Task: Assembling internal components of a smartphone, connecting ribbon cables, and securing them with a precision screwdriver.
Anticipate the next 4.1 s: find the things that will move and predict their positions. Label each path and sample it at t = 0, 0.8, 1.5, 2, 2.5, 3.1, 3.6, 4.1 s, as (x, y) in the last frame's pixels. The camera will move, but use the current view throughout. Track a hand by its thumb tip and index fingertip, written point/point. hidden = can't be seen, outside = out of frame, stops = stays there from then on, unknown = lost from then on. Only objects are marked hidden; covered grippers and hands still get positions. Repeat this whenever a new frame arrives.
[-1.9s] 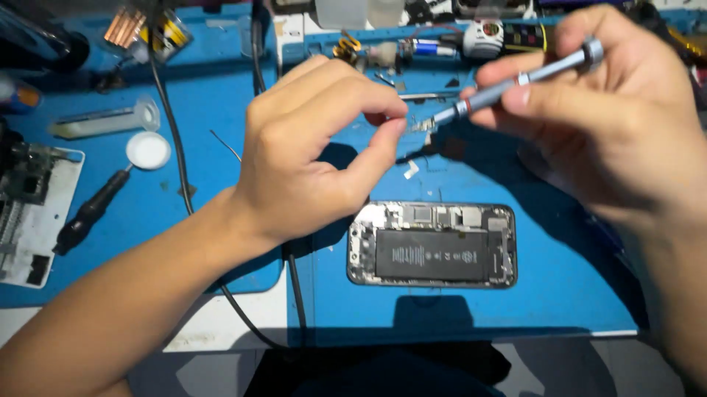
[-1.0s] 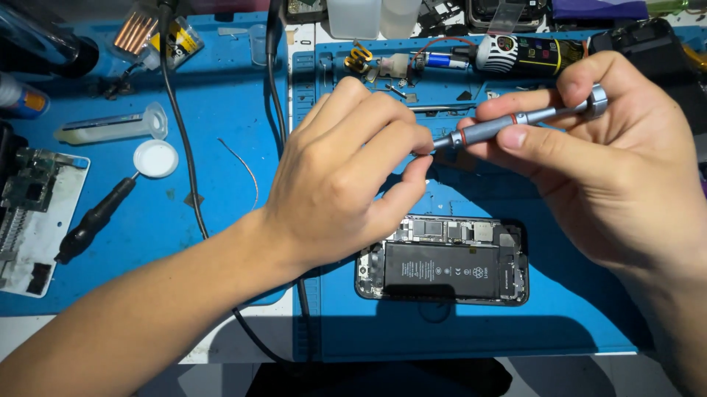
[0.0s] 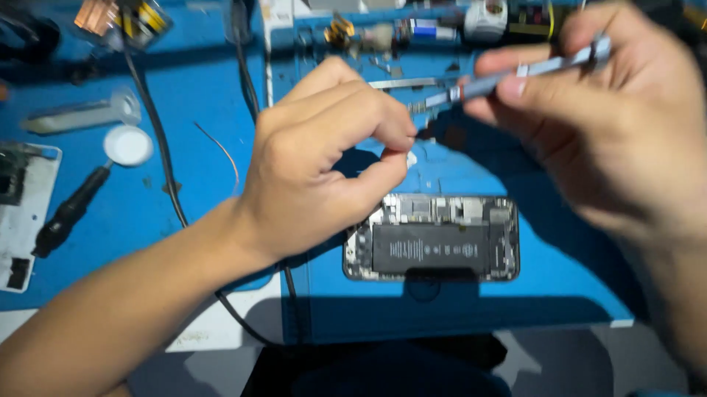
silver-blue precision screwdriver: (497, 84) (498, 70) (499, 64) (523, 62) (489, 91) (487, 93) (482, 94) (480, 98)
left hand: (408, 135)/(394, 156) (419, 291)/(434, 311) (429, 232)/(448, 227) (408, 140)/(433, 121) (410, 127)/(424, 88) (404, 128)/(416, 73) (408, 132)/(411, 67) (401, 135)/(404, 63)
right hand: (510, 88)/(557, 61) (517, 77)/(512, 51) (505, 65)/(518, 18) (536, 61)/(581, 23) (501, 94)/(540, 59) (500, 97)/(542, 62) (496, 100)/(538, 66) (487, 95)/(530, 71)

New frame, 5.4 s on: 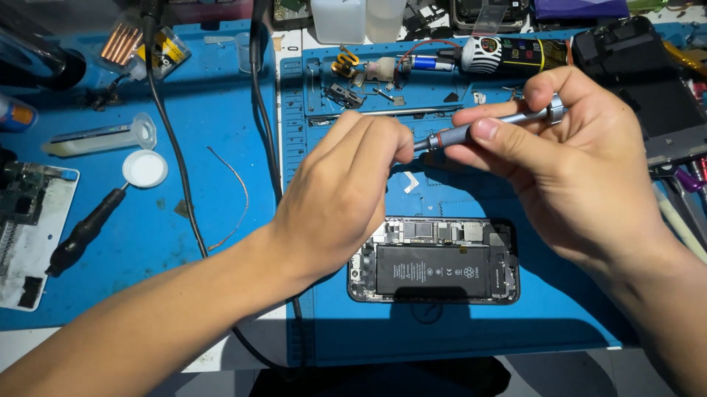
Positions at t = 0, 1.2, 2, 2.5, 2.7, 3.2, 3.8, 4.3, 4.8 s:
silver-blue precision screwdriver: (477, 130) (537, 73) (530, 80) (516, 91) (514, 94) (492, 114) (457, 132) (491, 127) (493, 127)
left hand: (358, 154)/(400, 160) (394, 178)/(400, 167) (392, 180)/(400, 152) (395, 177)/(394, 173) (395, 170)/(400, 177) (428, 159)/(422, 124) (377, 118)/(397, 105) (381, 104)/(387, 102) (386, 106)/(391, 105)
right hand: (482, 127)/(526, 111) (547, 64)/(585, 40) (537, 71)/(585, 52) (528, 84)/(569, 54) (521, 76)/(562, 52) (498, 98)/(536, 88) (464, 148)/(448, 120) (498, 138)/(487, 102) (510, 126)/(512, 78)

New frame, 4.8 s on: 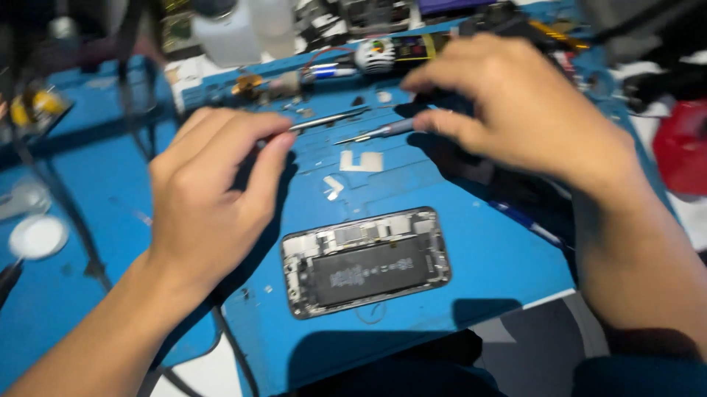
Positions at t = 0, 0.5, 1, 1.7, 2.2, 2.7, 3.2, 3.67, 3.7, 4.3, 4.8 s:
black phone display assembly: (510, 29) (510, 29) (551, 60) (350, 141) (350, 185) (340, 222) (339, 236) (350, 202) (351, 201) (354, 202) (347, 204)
left hand: (285, 133)/(291, 131) (294, 146)/(260, 87) (290, 148)/(257, 86) (245, 135)/(94, 42) (302, 209)/(312, 178) (313, 252)/(316, 246) (330, 273)/(341, 253) (319, 272)/(339, 241) (318, 271)/(339, 241) (324, 262)/(337, 252) (322, 258)/(338, 244)
right hand: (416, 126)/(408, 81) (541, 95)/(585, 51) (551, 82)/(572, 39) (416, 131)/(402, 104) (420, 169)/(399, 143) (419, 218)/(406, 198) (419, 230)/(431, 225) (417, 201)/(404, 178) (417, 199)/(403, 177) (415, 200)/(402, 177) (412, 202)/(396, 180)

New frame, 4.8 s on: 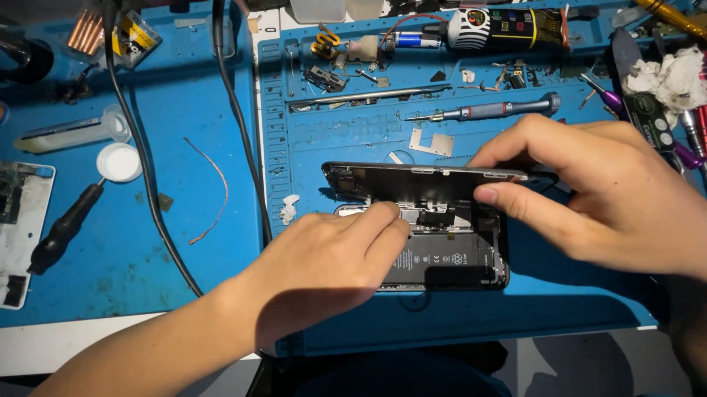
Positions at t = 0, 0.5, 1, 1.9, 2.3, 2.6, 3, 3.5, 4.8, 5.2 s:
black phone display assembly: (433, 183) (424, 191) (423, 194) (423, 194) (421, 196) (422, 196) (423, 196) (429, 186) stops
left hand: (377, 235)/(395, 224) (375, 240)/(405, 212) (375, 248)/(401, 221) (384, 238)/(400, 236) (382, 253)/(410, 214) (388, 249)/(409, 218) (378, 249)/(404, 213) (354, 259)/(400, 216) (375, 247)/(400, 221) (371, 242)/(386, 240)

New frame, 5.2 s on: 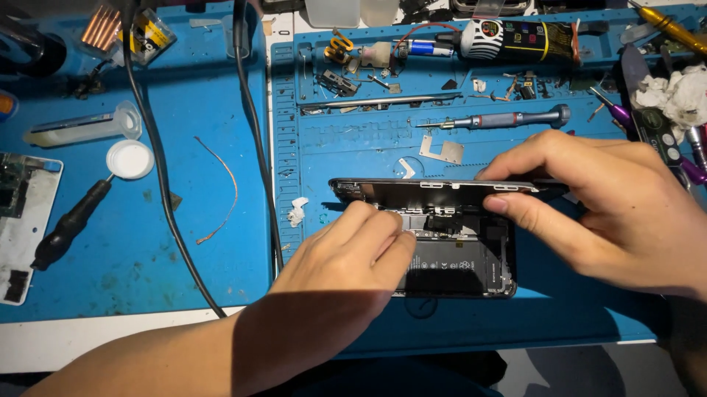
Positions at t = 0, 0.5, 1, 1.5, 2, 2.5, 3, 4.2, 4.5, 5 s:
left hand: (381, 245)/(396, 243) (385, 259)/(406, 236) (367, 261)/(409, 232) (397, 256)/(412, 234) (369, 266)/(410, 232) (380, 214)/(383, 159) (378, 192)/(392, 183) (383, 191)/(403, 180) (382, 190)/(402, 178) (380, 191)/(405, 184)
right hand: (496, 202)/(484, 176) (501, 202)/(484, 176) (499, 199)/(488, 173) (500, 199)/(485, 174) (498, 195)/(488, 172) (503, 198)/(494, 171) (504, 195)/(492, 169) (541, 263)/(456, 206) (552, 262)/(451, 215) (540, 264)/(445, 212)

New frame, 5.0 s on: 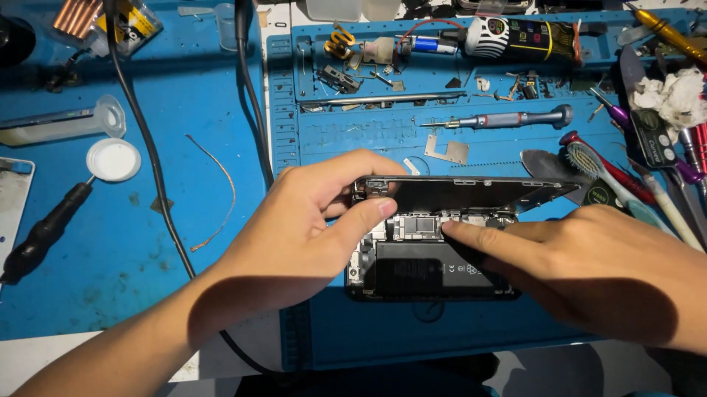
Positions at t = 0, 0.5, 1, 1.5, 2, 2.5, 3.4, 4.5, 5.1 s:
right hand: (540, 268)/(446, 217) (510, 266)/(448, 226) (498, 262)/(444, 223) (506, 248)/(450, 228) (519, 250)/(447, 230) (514, 247)/(447, 228) (501, 262)/(446, 224) (510, 279)/(445, 227) (512, 273)/(449, 230)

